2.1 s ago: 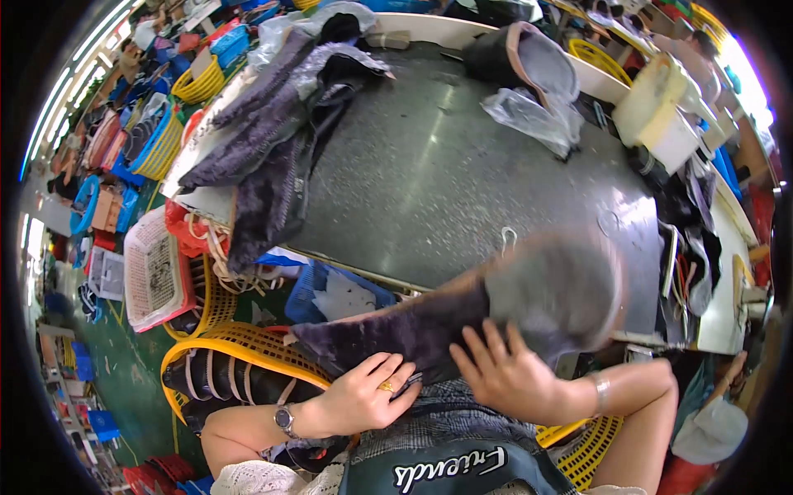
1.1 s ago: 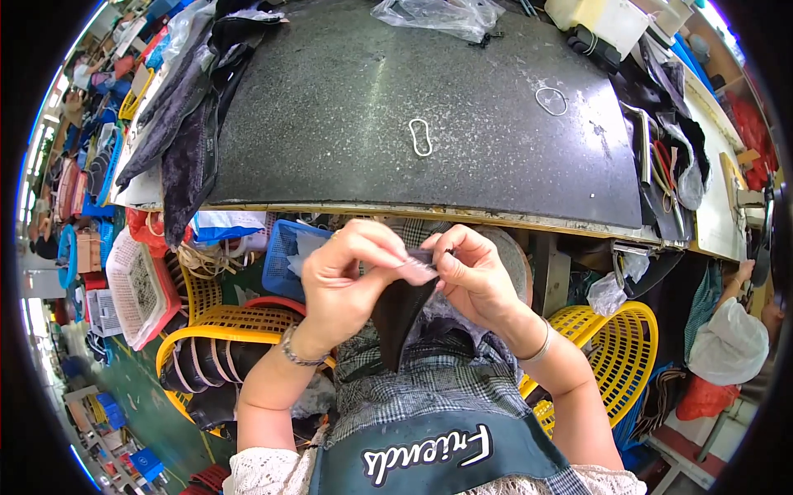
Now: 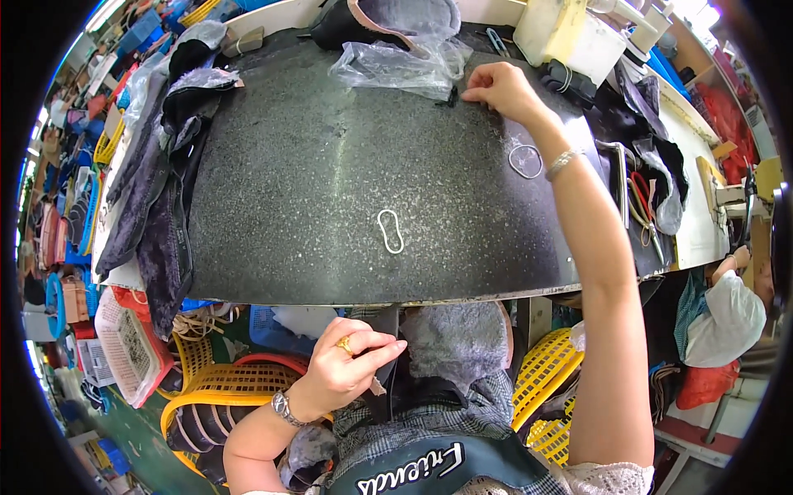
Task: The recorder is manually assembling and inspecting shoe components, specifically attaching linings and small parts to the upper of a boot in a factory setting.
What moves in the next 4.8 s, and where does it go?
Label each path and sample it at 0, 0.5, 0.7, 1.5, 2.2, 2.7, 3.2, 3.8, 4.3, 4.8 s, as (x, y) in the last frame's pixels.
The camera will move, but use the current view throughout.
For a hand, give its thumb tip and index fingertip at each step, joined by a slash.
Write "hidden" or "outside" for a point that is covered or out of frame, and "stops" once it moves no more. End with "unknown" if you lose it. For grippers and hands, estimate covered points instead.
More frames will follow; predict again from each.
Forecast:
black fur-lined boot upper: (434, 353) (435, 365) (432, 376) (423, 390) (425, 378) (416, 370) (391, 372) (389, 390) (391, 393) (393, 396)
small black zipper slider: (454, 97) (438, 293) (429, 319) (406, 351) (385, 356) hidden hidden hidden hidden hidden
left hand: (375, 352)/(403, 346) (406, 347)/(407, 330) (408, 349)/(394, 336) (418, 362)/(387, 316) (375, 351)/(382, 336) (422, 398)/(425, 395) (373, 363)/(380, 361) (363, 362)/(364, 354) (362, 360)/(365, 351) (376, 366)/(379, 351)
right hand: (469, 94)/(470, 89) (451, 280)/(442, 278) (440, 307)/(428, 307) (412, 342)/(405, 333) (478, 380)/(430, 353) (434, 327)/(422, 314) (404, 364)/(408, 340) (397, 351)/(397, 339) (396, 361)/(389, 340) (398, 360)/(395, 338)

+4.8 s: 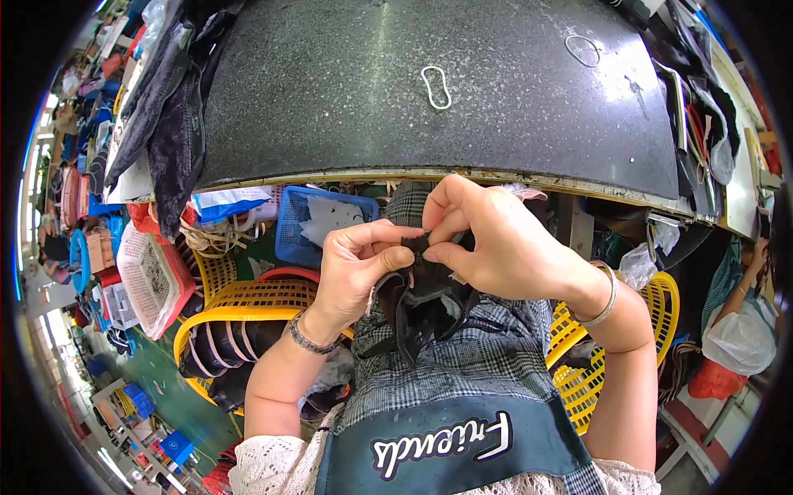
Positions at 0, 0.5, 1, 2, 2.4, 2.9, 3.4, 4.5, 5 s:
black fur-lined boot upper: (428, 297) (431, 295) (408, 308) (337, 225) (326, 225) outside outside stops
black fur-lined boot upper: (149, 105) (149, 105) (149, 105) (149, 105) (149, 105) (149, 105) (170, 40) (455, 292) (431, 281)
left hand: (411, 254)/(416, 237) (399, 238)/(409, 236) (404, 302)/(425, 284) (414, 248)/(356, 167) (394, 264)/(322, 159) (337, 126)/(333, 87) (143, 138)/(142, 114) (446, 236)/(437, 208) (355, 291)/(354, 273)
right hand: (440, 247)/(438, 216) (437, 276)/(415, 252) (440, 359)/(439, 346) (411, 193)/(434, 104) (399, 191)/(443, 65) unknown

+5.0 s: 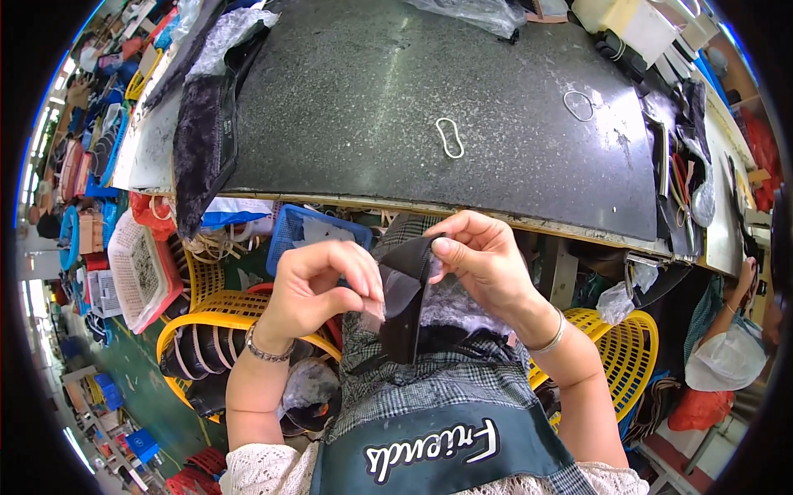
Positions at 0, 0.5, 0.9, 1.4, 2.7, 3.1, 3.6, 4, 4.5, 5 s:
black fur-lined boot upper: (428, 303) (412, 306) (449, 288) (457, 283) (447, 315) (435, 311) (443, 298) (419, 277) (411, 294) (397, 315)
small black zipper slider: hidden hidden hidden (531, 84) (441, 254) hidden hidden hidden hidden hidden
left hand: (367, 303)/(365, 289) (388, 276)/(384, 241) (380, 278)/(400, 271) (404, 266)/(431, 258) (450, 272)/(432, 205) (428, 261)/(440, 244) (441, 340)/(450, 333) (403, 285)/(411, 281) (407, 296)/(411, 287) (379, 267)/(381, 259)
right hand: (443, 240)/(432, 232) (410, 253)/(419, 227) (490, 101)/(485, 96) (529, 88)/(537, 89) (454, 254)/(459, 244) (449, 295)/(451, 274) (499, 281)/(496, 261) (451, 293)/(452, 291) (427, 275)/(428, 272) (415, 274)/(413, 253)

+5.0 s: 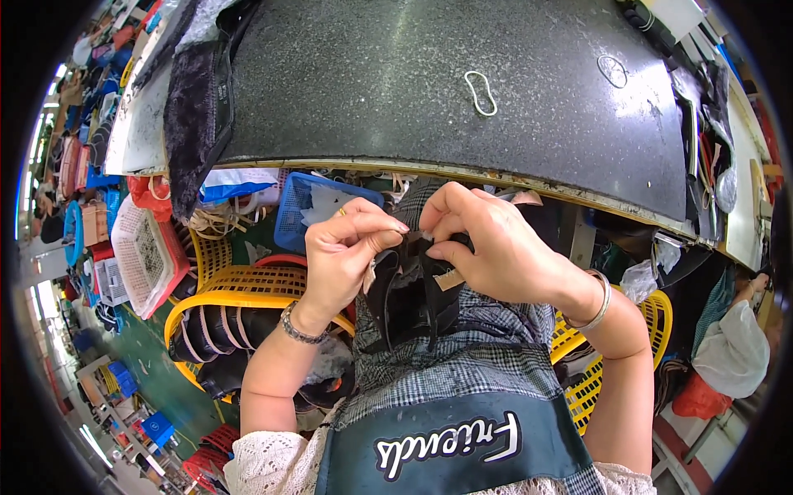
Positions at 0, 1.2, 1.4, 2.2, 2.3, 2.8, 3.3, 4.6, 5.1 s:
black fur-lined boot upper: (419, 291) (427, 292) (422, 272) (302, 228) (319, 228) (316, 217) outside outside outside
black fur-lined boot upper: (201, 99) (201, 99) (201, 99) (201, 99) (201, 99) (201, 99) (201, 99) (441, 267) (466, 283)
left hand: (399, 238)/(402, 229) (413, 235)/(420, 228) (403, 223)/(410, 217) (409, 209)/(384, 143) (417, 208)/(397, 149) (364, 240)/(375, 184) (403, 165)/(392, 119) (341, 276)/(369, 247) (434, 250)/(458, 240)
right hand: (440, 246)/(438, 222) (443, 267)/(426, 242) (452, 308)/(426, 289) (420, 192)/(412, 170) (445, 172)/(440, 155) (440, 180)/(466, 82) (604, 81)/(601, 5) (485, 336)/(467, 278) (487, 254)/(473, 209)

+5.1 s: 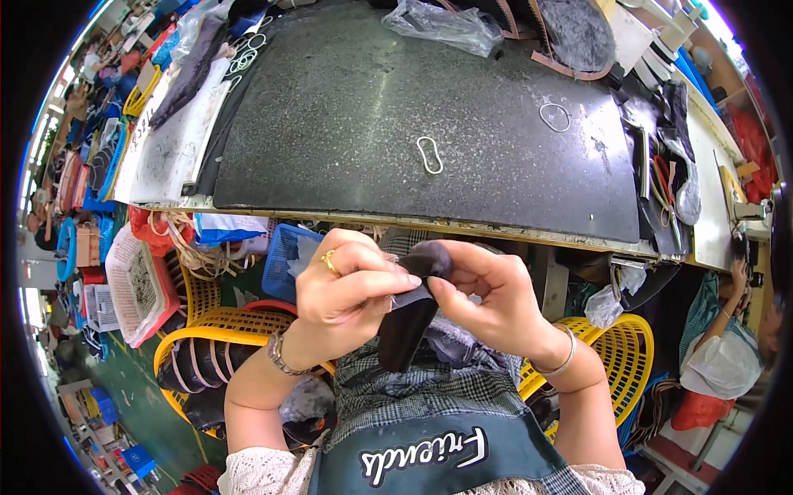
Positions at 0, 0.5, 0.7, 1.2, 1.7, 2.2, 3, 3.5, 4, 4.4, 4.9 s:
black fur-lined boot upper: (428, 316) (429, 318) (435, 302) (428, 291) (431, 302) (430, 312) (418, 321) (438, 296) (429, 291) (433, 281) (432, 284)
small black zipper slider: hidden hidden hidden (470, 82) (430, 225) (401, 255) hidden hidden hidden hidden hidden
left hand: (389, 280)/(402, 269) (380, 310)/(385, 293) (372, 318)/(389, 313) (378, 264)/(381, 248) (404, 269)/(397, 248) (412, 271)/(384, 218) (387, 281)/(398, 272) (415, 343)/(423, 336) (418, 302)/(422, 295) (406, 290)/(406, 285) (399, 294)/(403, 287)
right hand: (431, 281)/(420, 247) (386, 288)/(376, 284) (446, 172)/(438, 165) (476, 91)/(473, 82) (435, 216)/(431, 211) (414, 253)/(417, 247) (460, 318)/(441, 299) (482, 255)/(483, 256) (434, 247)/(432, 238) (436, 299)/(442, 285) (421, 281)/(422, 268)

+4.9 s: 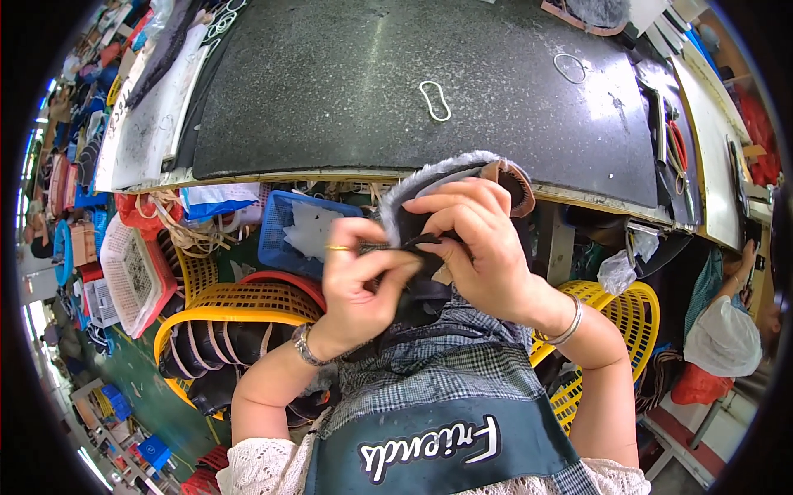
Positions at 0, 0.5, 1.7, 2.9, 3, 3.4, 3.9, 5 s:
black fur-lined boot upper: (440, 247) (418, 275) (422, 310) (425, 313) (425, 313) (425, 317) (427, 318) (360, 153)
left hand: (404, 261)/(409, 253) (373, 253)/(379, 248) (380, 246)/(386, 245) (389, 256)/(396, 245) (392, 255)/(397, 243) (390, 260)/(392, 254) (380, 237)/(391, 235) (461, 197)/(433, 141)
right hand: (430, 246)/(431, 231) (420, 261)/(427, 251) (407, 280)/(416, 270) (413, 275)/(419, 265) (413, 276)/(419, 265) (417, 271)/(420, 259) (415, 283)/(413, 268) (450, 178)/(459, 139)

